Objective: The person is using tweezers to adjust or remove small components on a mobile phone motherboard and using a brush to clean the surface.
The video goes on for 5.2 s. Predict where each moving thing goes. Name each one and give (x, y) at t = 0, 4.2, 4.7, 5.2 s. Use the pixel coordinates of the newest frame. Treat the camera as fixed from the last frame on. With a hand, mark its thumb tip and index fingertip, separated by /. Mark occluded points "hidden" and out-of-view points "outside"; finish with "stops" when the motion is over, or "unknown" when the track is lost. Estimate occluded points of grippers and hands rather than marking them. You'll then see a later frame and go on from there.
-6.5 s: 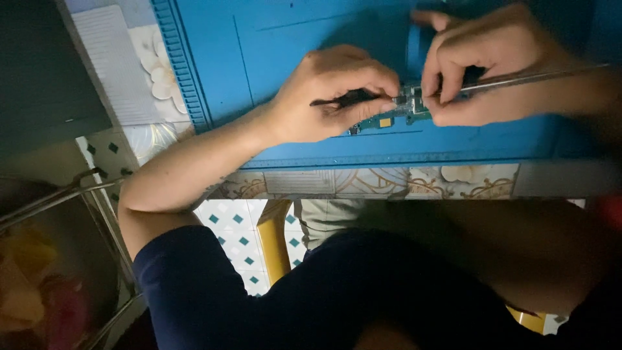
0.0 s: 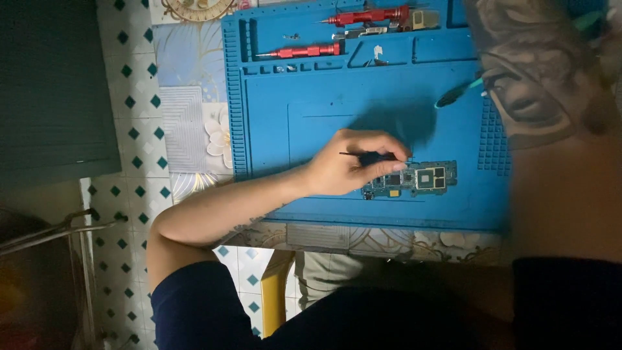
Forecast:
thin black tool: (369, 157) hidden hidden (363, 168)
phone motherboard: (410, 180) hidden (405, 140) (412, 178)

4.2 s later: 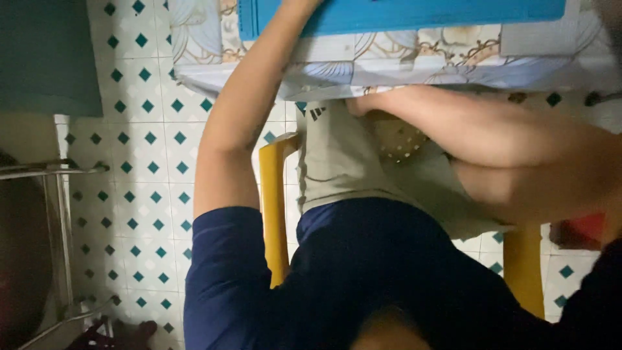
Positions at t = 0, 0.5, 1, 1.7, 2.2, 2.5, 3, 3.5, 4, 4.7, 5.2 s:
silver metal tweezers: hidden hidden (567, 69) (610, 72) (545, 16) (557, 27) (550, 73) (546, 71) (576, 55) stops
thin black tool: hidden hidden (388, 87) (397, 96) (392, 94) (391, 97) stops
phone motherboard: hidden (431, 56) (435, 105) (437, 105) (438, 93) (439, 95) (429, 111) (424, 115) (428, 107) stops

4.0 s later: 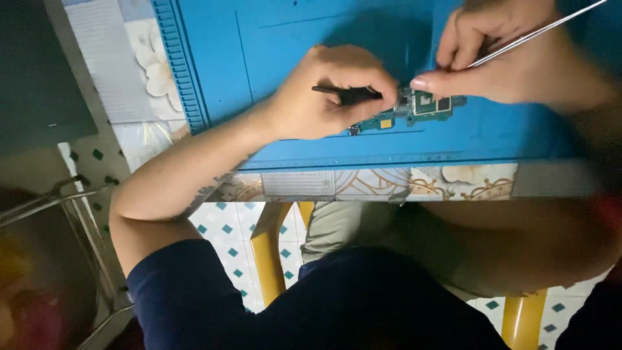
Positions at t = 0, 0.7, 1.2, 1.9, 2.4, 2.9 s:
silver metal tweezers: (515, 43) (514, 42) (514, 45) (488, 61) (490, 60) (507, 54)

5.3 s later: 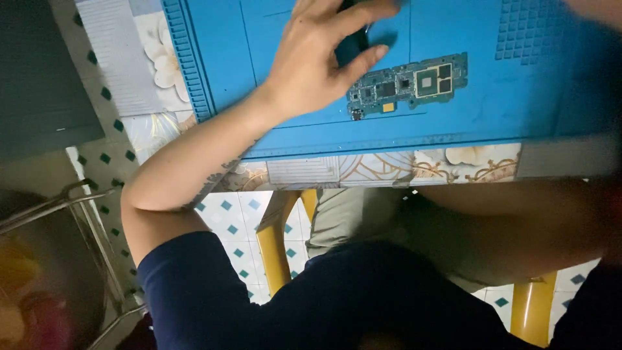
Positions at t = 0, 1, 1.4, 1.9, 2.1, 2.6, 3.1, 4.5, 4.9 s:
phone motherboard: (408, 87) (406, 92) (405, 91) (407, 87) (407, 85) (405, 87) (406, 85) (388, 98) (388, 98)
green toothbrush: hidden (415, 75) (426, 90) (426, 75) (419, 57) (420, 67) (422, 55) (409, 73) (408, 82)
left hand: (387, 48)/(391, 15) (395, 74)/(388, 24) (392, 73)/(387, 26) (391, 71)/(389, 26) (392, 71)/(389, 25) (393, 73)/(386, 26) (393, 72)/(388, 25) (363, 25)/(376, 24) (375, 43)/(378, 19)
right hand: (488, 25)/outside (420, 67)/(448, 39) (432, 80)/(463, 59) (442, 73)/(451, 50) (433, 56)/(444, 41) (432, 57)/(452, 36) (436, 51)/(455, 32) (425, 75)/(391, 67) (422, 86)/(390, 74)

